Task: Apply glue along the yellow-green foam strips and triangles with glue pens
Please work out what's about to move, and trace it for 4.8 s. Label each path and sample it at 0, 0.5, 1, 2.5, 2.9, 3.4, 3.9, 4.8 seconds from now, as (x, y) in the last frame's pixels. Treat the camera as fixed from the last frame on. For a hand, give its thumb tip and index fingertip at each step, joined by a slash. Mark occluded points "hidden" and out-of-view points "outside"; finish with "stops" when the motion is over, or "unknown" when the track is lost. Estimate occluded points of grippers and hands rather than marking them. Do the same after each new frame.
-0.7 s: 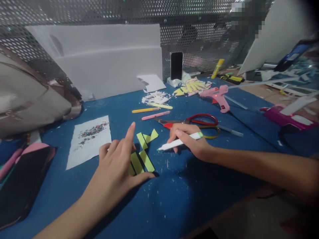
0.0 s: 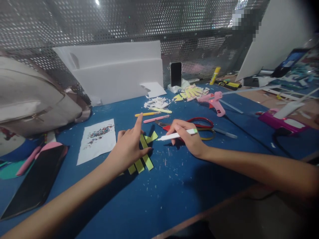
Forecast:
white pen with green end: (177, 135) (178, 135) (178, 142) (177, 153) (177, 153) (175, 153) (175, 156) (169, 150)
yellow-green foam strip: (144, 141) (143, 141) (156, 158) (157, 161) stops
left hand: (151, 143)/(146, 132) (150, 139)/(146, 130) (158, 165)/(149, 128) (159, 171)/(147, 130) (159, 170)/(148, 131) (158, 171)/(148, 131) stops
right hand: (172, 125)/(170, 138) (172, 125)/(169, 138) (171, 133)/(171, 145) (168, 149)/(173, 160) (168, 149)/(173, 160) (164, 151)/(171, 159) (164, 152)/(171, 161) (162, 150)/(168, 155)

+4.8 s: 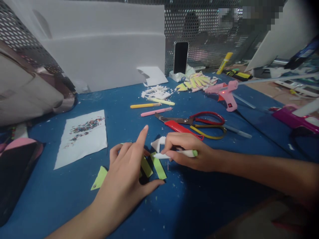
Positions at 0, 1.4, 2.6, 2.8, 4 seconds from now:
white pen with green end: (175, 155) (198, 116) (202, 114) (202, 115) (188, 149)
notched yellow-green foam tail piece: (159, 143) (159, 142) (168, 150) (166, 150) (165, 156)
left hand: (157, 177)/(147, 128) (166, 142)/(162, 130) (165, 158)/(161, 114) (162, 156)/(158, 114) (161, 162)/(157, 119)
right hand: (166, 155)/(173, 161) (188, 111)/(182, 117) (196, 105)/(186, 105) (194, 108)/(187, 106) (169, 145)/(181, 150)

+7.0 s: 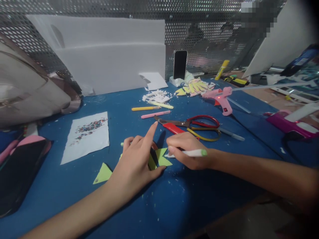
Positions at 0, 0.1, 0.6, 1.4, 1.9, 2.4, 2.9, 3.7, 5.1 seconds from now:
white pen with green end: (186, 154) (188, 149) (188, 147) (181, 148) (182, 151) (181, 150) (182, 156) (181, 152) (187, 150)
right hand: (169, 145)/(181, 152) (170, 142)/(181, 151) (170, 140)/(180, 148) (165, 143)/(177, 148) (166, 145)/(177, 150) (166, 143)/(177, 148) (164, 153)/(176, 157) (164, 146)/(175, 150) (167, 145)/(179, 158)

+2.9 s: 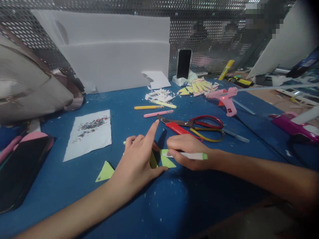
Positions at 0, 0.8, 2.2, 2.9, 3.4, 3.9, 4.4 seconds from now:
white pen with green end: (186, 156) (185, 153) (191, 151) (191, 154) (194, 144) (194, 139) (174, 149)
notched yellow-green foam tail piece: (166, 159) (166, 160) (166, 159) (166, 159) (166, 157) (165, 155) (161, 154)
left hand: (161, 166)/(160, 121) (162, 166)/(160, 121) (162, 166)/(161, 121) (161, 165)/(162, 121) (161, 163)/(160, 121) (159, 148)/(145, 109) (106, 188)/(91, 146)
right hand: (168, 153)/(180, 158) (168, 146)/(179, 151) (171, 145)/(183, 159) (170, 151)/(184, 161) (175, 137)/(178, 152) (179, 128)/(173, 139) (162, 174)/(158, 150)

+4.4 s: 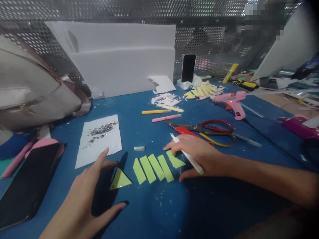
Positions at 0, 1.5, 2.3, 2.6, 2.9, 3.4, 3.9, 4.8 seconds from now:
white pen with green end: (187, 155) (188, 156) (194, 149) (195, 147) (186, 146) (186, 133) (181, 127) (192, 129)
small clear pen cap: (140, 148) (140, 148) (139, 148) (140, 150) (144, 157) (152, 154) (161, 152) (160, 147)
left hand: (120, 196)/(103, 153) (121, 180)/(115, 144) (141, 154)/(141, 141) (141, 148)/(141, 139) (142, 150)/(143, 141) (143, 151)/(143, 143) (158, 152)/(157, 143) (161, 150)/(161, 141)
right hand: (177, 181)/(170, 156) (176, 169)/(171, 157) (186, 150)/(171, 138) (182, 148)/(175, 144) (173, 150)/(168, 147) (174, 128)/(175, 139) (167, 122)/(171, 131) (179, 126)/(182, 136)

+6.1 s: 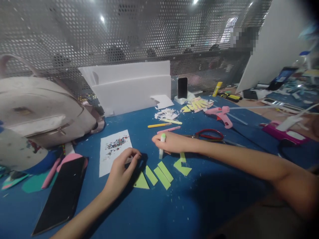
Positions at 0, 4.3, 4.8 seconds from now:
white pen with green end: (162, 145) (189, 123) (189, 123)
small clear pen cap: (161, 155) (180, 120) (180, 120)
yellow-green foam strip: (183, 157) (176, 169) (172, 167)
right hand: (157, 144)/(165, 147) (178, 181)/(164, 158) (177, 179)/(166, 154)

